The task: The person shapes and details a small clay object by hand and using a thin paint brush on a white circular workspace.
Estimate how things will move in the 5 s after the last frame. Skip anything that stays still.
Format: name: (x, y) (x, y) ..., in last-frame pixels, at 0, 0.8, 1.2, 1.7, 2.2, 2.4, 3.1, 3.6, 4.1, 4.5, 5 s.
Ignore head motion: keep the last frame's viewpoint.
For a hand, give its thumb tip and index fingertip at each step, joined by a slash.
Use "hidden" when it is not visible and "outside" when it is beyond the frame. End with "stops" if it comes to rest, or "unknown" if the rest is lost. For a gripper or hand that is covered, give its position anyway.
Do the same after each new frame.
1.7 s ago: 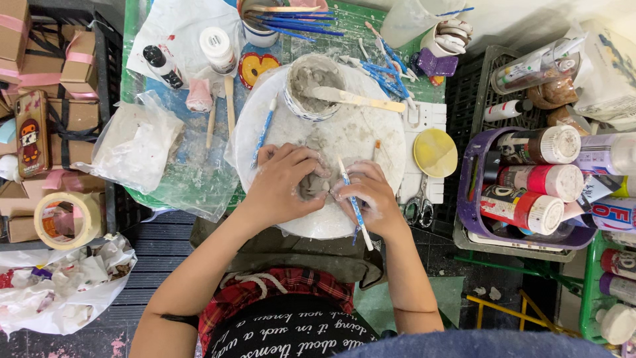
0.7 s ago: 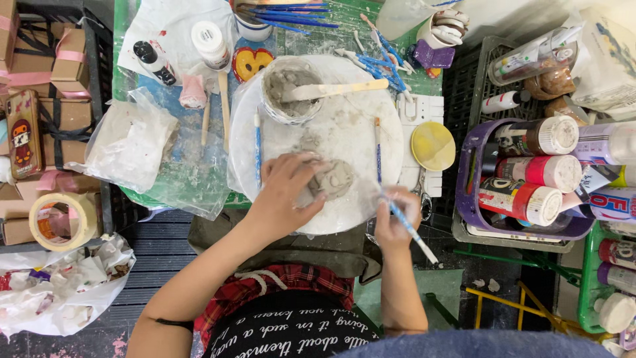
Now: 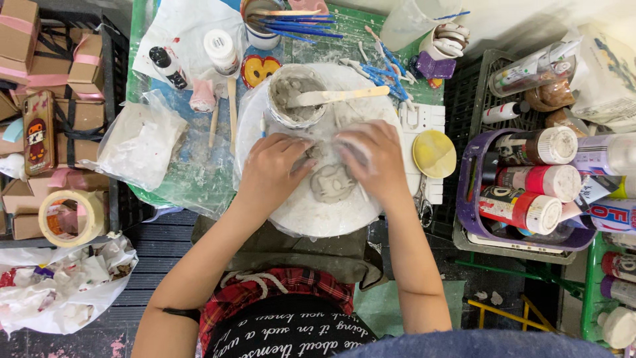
blue and white sculpting tool: (378, 192) (342, 146) stops
small bit of gray clay: hidden hidden hidden hidden (302, 142) (303, 146) (291, 140) (312, 174) (318, 179) (337, 168) (340, 172)
left hand: (311, 164)/(308, 144) (308, 157)/(308, 149) (297, 146)/(286, 137) (289, 155)/(284, 140) (296, 148)/(295, 137) (298, 152)/(295, 147) (291, 144)/(288, 139) (311, 181)/(314, 174) (314, 189)/(313, 185) (297, 150)/(296, 144) (300, 160)/(300, 144)
right hand: (340, 150)/(337, 135) (341, 152)/(341, 144) (341, 150)/(339, 146) (322, 152)/(328, 143) (313, 147)/(311, 135) (313, 155)/(313, 140) (313, 150)/(315, 135) (322, 183)/(317, 171) (325, 183)/(326, 176) (338, 172)/(349, 166) (338, 174)/(349, 169)

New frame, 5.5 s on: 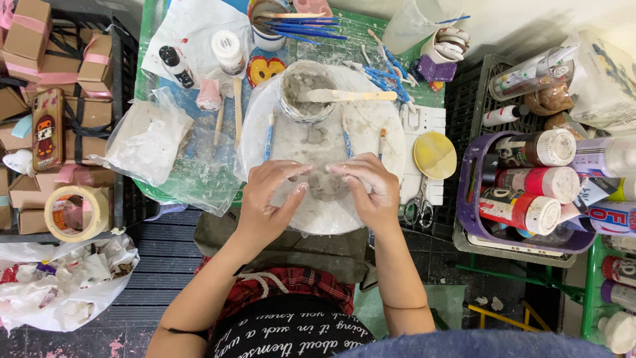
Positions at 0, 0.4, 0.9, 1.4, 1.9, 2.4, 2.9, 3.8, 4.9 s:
small bit of gray clay: (329, 169) (328, 175) (339, 182) (343, 180) (338, 183) (335, 187) (348, 179) (323, 188) (324, 201)
left hand: (304, 186)/(307, 169) (304, 187)/(307, 170) (295, 185)/(299, 169) (300, 186)/(303, 171) (336, 192)/(333, 184) (335, 196)/(325, 193) (300, 153)/(299, 134) (313, 191)/(315, 181) (323, 206)/(323, 188)
right hand: (341, 178)/(337, 170) (334, 184)/(335, 178) (345, 183)/(347, 169) (351, 180)/(356, 154) (347, 183)/(347, 163) (346, 187)/(345, 165) (361, 183)/(359, 165) (330, 194)/(331, 182) (334, 198)/(336, 195)

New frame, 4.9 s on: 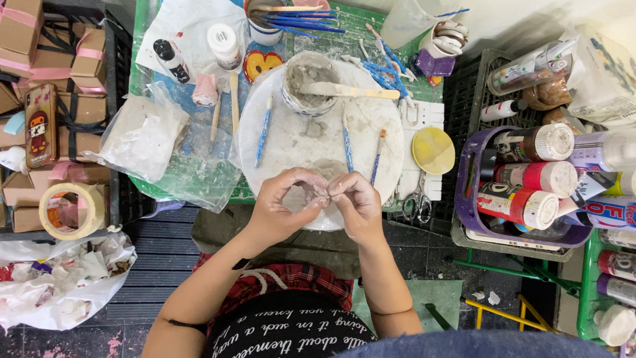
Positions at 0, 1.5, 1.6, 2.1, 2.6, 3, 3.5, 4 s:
small bit of gray clay: (324, 198) (331, 189) stops
right hand: (334, 195)/(336, 192) (335, 198)/(338, 188) (334, 198)/(338, 189) (343, 190)/(345, 181) (338, 195)/(342, 186) (334, 194)/(337, 186) (336, 195)/(339, 185) (343, 190)/(348, 183)

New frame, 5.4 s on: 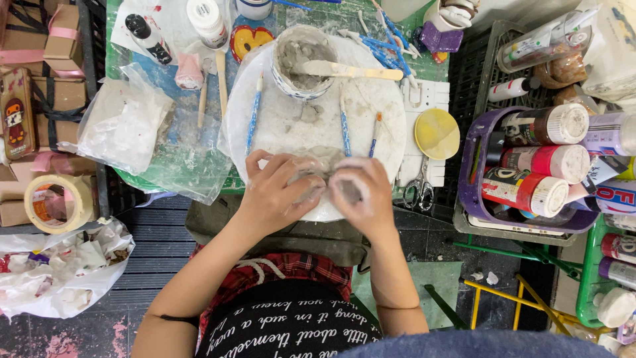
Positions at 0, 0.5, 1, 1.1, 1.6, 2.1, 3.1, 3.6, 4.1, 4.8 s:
thin blue paint brush: (372, 150) (372, 150) (372, 150) (372, 150) (372, 150) (372, 150) (372, 150) (372, 150) (372, 150) (454, 156)
left hand: (318, 193)/(317, 185) (318, 185)/(313, 177) (318, 187)/(316, 178) (318, 188)/(317, 178) (314, 184)/(310, 176) (315, 186)/(313, 176) (316, 185)/(311, 174) (316, 184)/(309, 167) (296, 177)/(292, 164) (295, 165)/(297, 152)
right hand: (333, 183)/(339, 177) (352, 130)/(346, 119) (333, 181)/(340, 170) (333, 183)/(338, 172) (332, 181)/(337, 174) (331, 181)/(335, 174) (330, 181)/(340, 175) (335, 181)/(343, 175) (377, 191)/(368, 178) (459, 156)/(471, 161)

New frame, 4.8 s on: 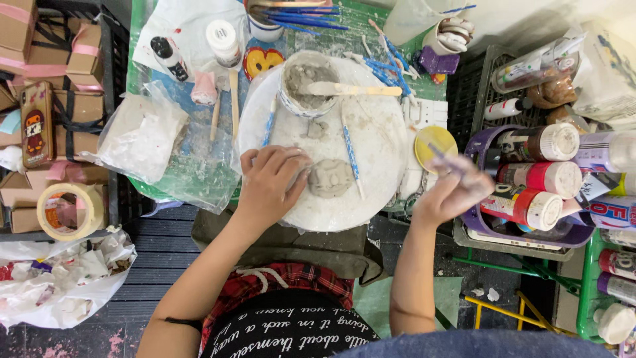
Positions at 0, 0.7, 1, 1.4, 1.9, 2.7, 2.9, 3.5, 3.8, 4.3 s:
thin blue paint brush: (452, 167) outside (446, 80) (389, 229) (382, 229) (389, 221) (391, 219) (401, 214) (375, 203) (362, 195)
left hand: (303, 175)/(306, 163) (300, 176)/(304, 162) (302, 176)/(304, 164) (299, 177)/(301, 165) (294, 176)/(297, 163) (319, 195)/(319, 186) (321, 197)/(323, 187) stops
right hand: (457, 169)/(468, 173) outside (481, 160)/(467, 154) (371, 223)/(383, 220) (367, 224)/(377, 220) (380, 219)/(390, 214) (381, 218)/(391, 213) (391, 214)/(395, 210) (354, 203)/(362, 202) (339, 194)/(351, 193)

